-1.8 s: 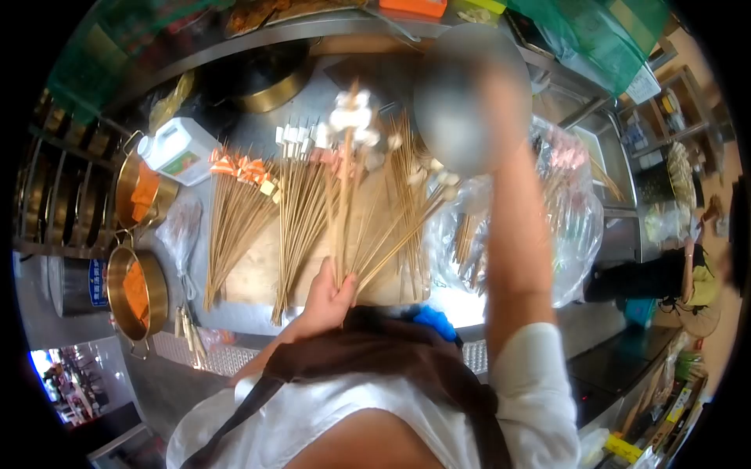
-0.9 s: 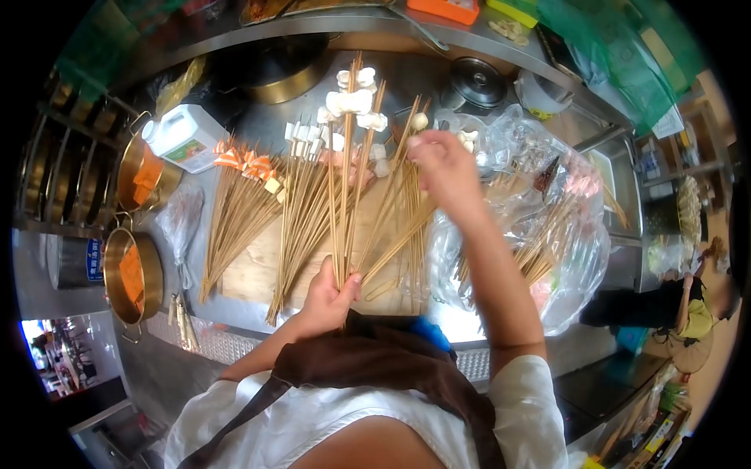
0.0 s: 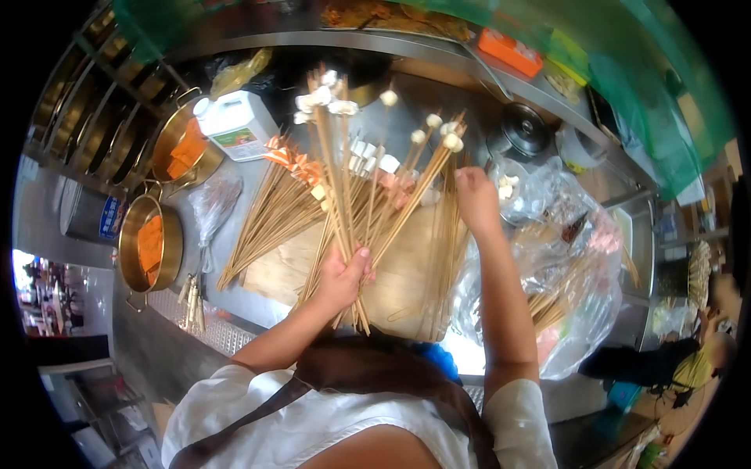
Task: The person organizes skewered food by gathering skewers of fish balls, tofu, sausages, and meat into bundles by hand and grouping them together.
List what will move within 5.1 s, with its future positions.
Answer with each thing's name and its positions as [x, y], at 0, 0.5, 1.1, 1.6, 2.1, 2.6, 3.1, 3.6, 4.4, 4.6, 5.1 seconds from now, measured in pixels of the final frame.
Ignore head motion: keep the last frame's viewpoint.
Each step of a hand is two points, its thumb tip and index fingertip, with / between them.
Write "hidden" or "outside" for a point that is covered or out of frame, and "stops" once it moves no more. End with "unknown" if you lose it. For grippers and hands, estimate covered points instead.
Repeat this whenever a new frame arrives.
bundle of white fish ball and dumpling skewers: [352, 188] [397, 180] [418, 178] [417, 188] [411, 182] [418, 184] [429, 178] [454, 204] [453, 202] [428, 200] [399, 202]
left hand: [365, 250]/[358, 246] [404, 243]/[401, 239] [414, 243]/[412, 237] [407, 253]/[404, 249] [412, 248]/[409, 243] [407, 250]/[409, 240] [412, 251]/[409, 240] [411, 269]/[423, 233] [420, 273]/[418, 250] [419, 273]/[415, 261] [410, 266]/[408, 260]
right hand: [458, 172]/[464, 180] [426, 157]/[440, 148] [471, 135]/[463, 132] [535, 129]/[531, 128] [512, 158]/[517, 151] [464, 135]/[458, 134] [478, 138]/[465, 135] [471, 182]/[477, 168] [470, 188]/[469, 168] [453, 191]/[464, 166] [421, 228]/[427, 230]

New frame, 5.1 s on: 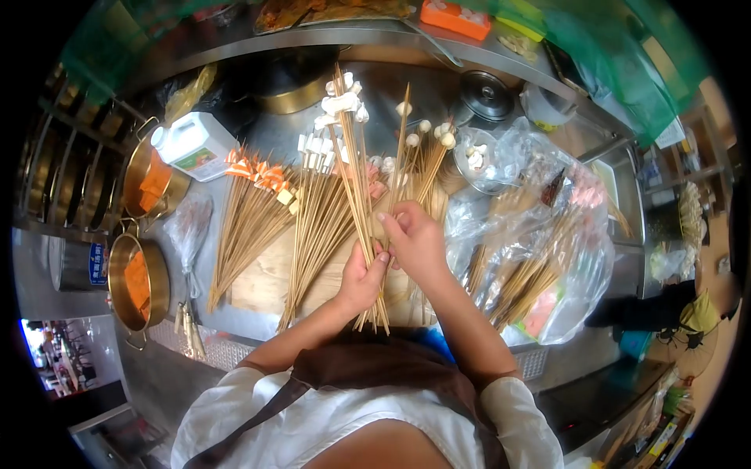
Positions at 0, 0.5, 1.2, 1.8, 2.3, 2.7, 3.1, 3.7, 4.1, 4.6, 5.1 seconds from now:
bundle of white fish ball and dumpling skewers: [361, 193] [350, 203] [355, 197] [388, 206] [384, 198] [384, 209] [386, 208] [350, 210] [354, 198] [352, 193] [313, 215]
single bamboo skewer: [399, 176] [457, 232] hidden hidden hidden hidden hidden hidden hidden hidden hidden
single bamboo skewer: hidden hidden hidden hidden hidden hidden hidden [409, 204] [416, 188] [413, 202] [429, 222]
left hand: [384, 256]/[382, 250] [374, 263]/[368, 256] [378, 276]/[368, 263] [385, 277]/[378, 266] [382, 270]/[376, 262] [378, 280]/[372, 265] [379, 276]/[377, 265] [363, 280]/[359, 275] [367, 271]/[361, 264] [359, 269]/[355, 261] [315, 269]/[303, 241]
right hand: [388, 216]/[395, 217] [465, 185]/[469, 188] [479, 147]/[468, 141] [487, 155]/[482, 151] [459, 155]/[474, 160] [445, 167]/[448, 169] [447, 161]/[447, 166] [521, 120]/[517, 130] [490, 147]/[502, 146] [460, 141]/[456, 153] [426, 186]/[441, 172]

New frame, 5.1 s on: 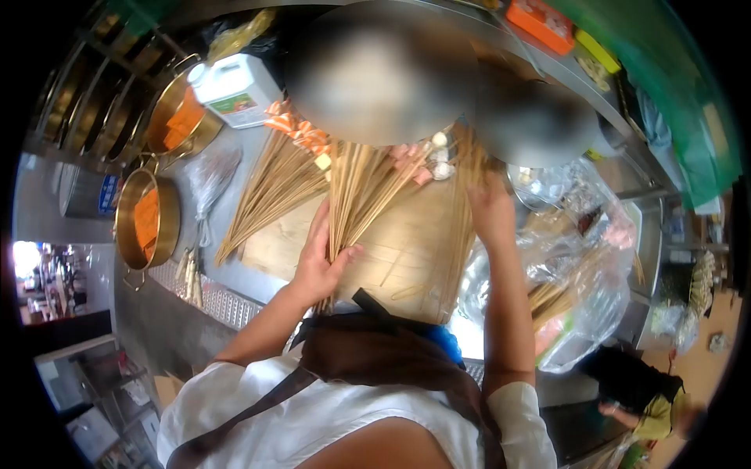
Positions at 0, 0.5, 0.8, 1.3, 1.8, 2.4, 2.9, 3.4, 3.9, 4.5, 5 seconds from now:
bundle of white fish ball and dumpling skewers: [352, 188] [302, 190] [306, 183] stops
bundle of pink sausage and white roll skewers: [581, 276] [581, 276] [581, 276] [572, 290] [583, 293] [590, 287] [591, 299] [583, 330] [524, 381] [565, 259] [504, 195]
large clear plastic bag: [557, 264] [557, 264] [557, 264] [557, 264] [557, 264] [558, 274] [558, 267] [561, 254] [573, 282] stops
left hand: [343, 246]/[336, 214] [290, 246]/[285, 218] [291, 230]/[284, 196] unknown
right hand: [475, 186]/[493, 175] [463, 239]/[470, 222] [539, 290]/[548, 284] [550, 316]/[565, 313] [553, 306]/[570, 301] [569, 286]/[569, 284] [555, 322]/[563, 316] [543, 378]/[549, 365] [469, 439]/[486, 431] [465, 331]/[521, 309] [509, 250]/[528, 192]

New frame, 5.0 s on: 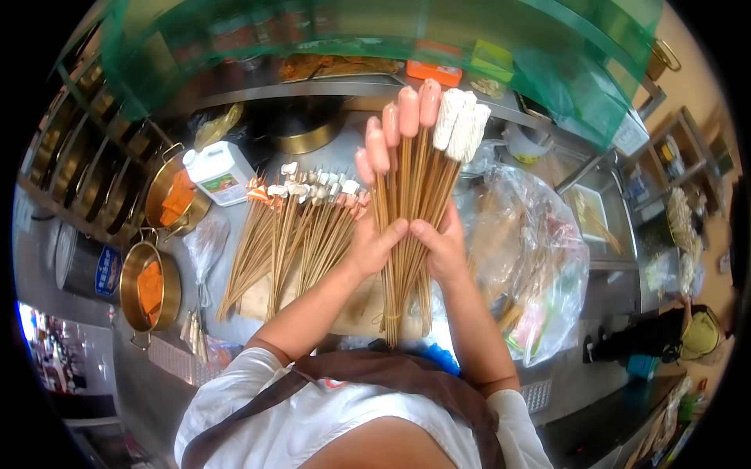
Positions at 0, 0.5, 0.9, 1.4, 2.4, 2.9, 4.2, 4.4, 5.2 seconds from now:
bundle of pink sausage and white roll skewers: [411, 193] [412, 166] [382, 194] [383, 194] [410, 209] [389, 209] [386, 207] [385, 207] [378, 210]
left hand: [407, 222]/[406, 201] [406, 209]/[402, 166] [384, 222]/[381, 192] [381, 218]/[379, 204] [402, 274]/[408, 261] [388, 272]/[387, 260] [388, 257]/[389, 255] [387, 259]/[388, 256] [384, 253]/[384, 251]
right hand: [415, 220]/[427, 186] [420, 183]/[437, 152] [383, 215]/[395, 198] [394, 211]/[400, 204] [432, 237]/[417, 214] [428, 199]/[445, 192] [433, 138]/[431, 152] [465, 125]/[459, 137] [410, 186]/[423, 188]

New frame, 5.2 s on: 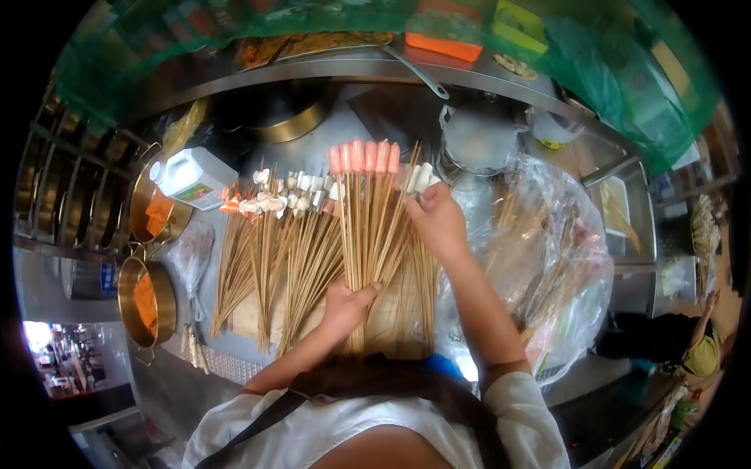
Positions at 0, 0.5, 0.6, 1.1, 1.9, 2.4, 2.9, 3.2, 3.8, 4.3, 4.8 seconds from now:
bundle of pink sausage and white roll skewers: [371, 229] [353, 234] [342, 233] [335, 231] [334, 234] [390, 250] [399, 247] [403, 245] [396, 269] stops
left hand: [378, 285]/[379, 280] [364, 288]/[365, 282] [357, 286]/[356, 278] [356, 295]/[351, 278] [357, 308]/[346, 277] [379, 328]/[351, 271] [387, 343]/[389, 333] [372, 328]/[369, 311] [359, 322]/[355, 310] [371, 322]/[359, 306] [371, 310]/[350, 306]
right hand: [411, 199]/[429, 199] [481, 174]/[474, 182] [457, 189]/[457, 196] [357, 229]/[366, 221] [313, 256]/[338, 232] [397, 260]/[364, 230] [410, 263]/[365, 233] [452, 245]/[470, 220] [457, 223]/[452, 226] [476, 217]/[463, 232] [460, 194]/[450, 224]

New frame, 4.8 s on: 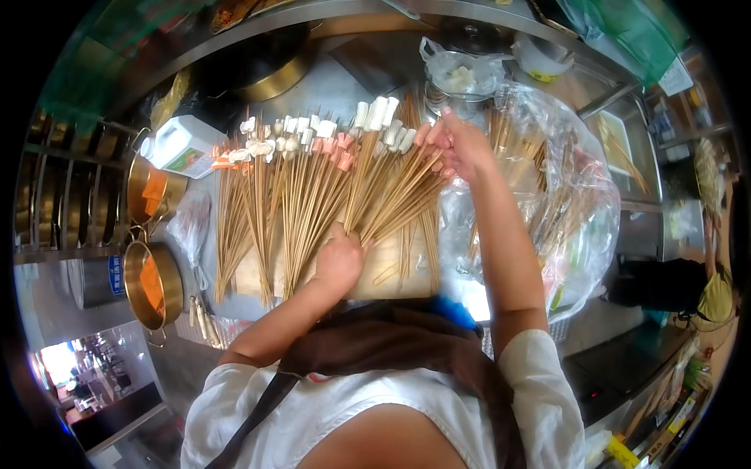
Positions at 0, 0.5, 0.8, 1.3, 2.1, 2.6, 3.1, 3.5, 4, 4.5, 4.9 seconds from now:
bundle of pink sausage and white roll skewers: [392, 193] [388, 197] [390, 191] [381, 189] [387, 188] [389, 184] [390, 187] [386, 189] [381, 187] [336, 164] [362, 165]
single bamboo skewer: hidden [455, 146] [477, 279] [587, 274] [615, 259] [611, 250] [472, 124] [389, 79] hidden hidden hidden
left hand: [370, 245]/[350, 244] [362, 248]/[343, 247] [368, 248]/[351, 252] [367, 248]/[352, 246] [370, 247]/[356, 251] [369, 246]/[354, 252] [373, 247]/[357, 250] [376, 252]/[358, 249] [357, 265]/[350, 249] [345, 266]/[345, 251] [376, 254]/[375, 241]
right hand: [446, 110]/[439, 140] [545, 70]/[541, 88] [602, 118]/[595, 140] [581, 132]/[574, 149] [488, 98]/[478, 98] [444, 190]/[425, 186] [436, 157]/[435, 177] [416, 146]/[417, 152] [507, 125]/[502, 124] [396, 162]/[410, 142] [373, 167]/[373, 157]

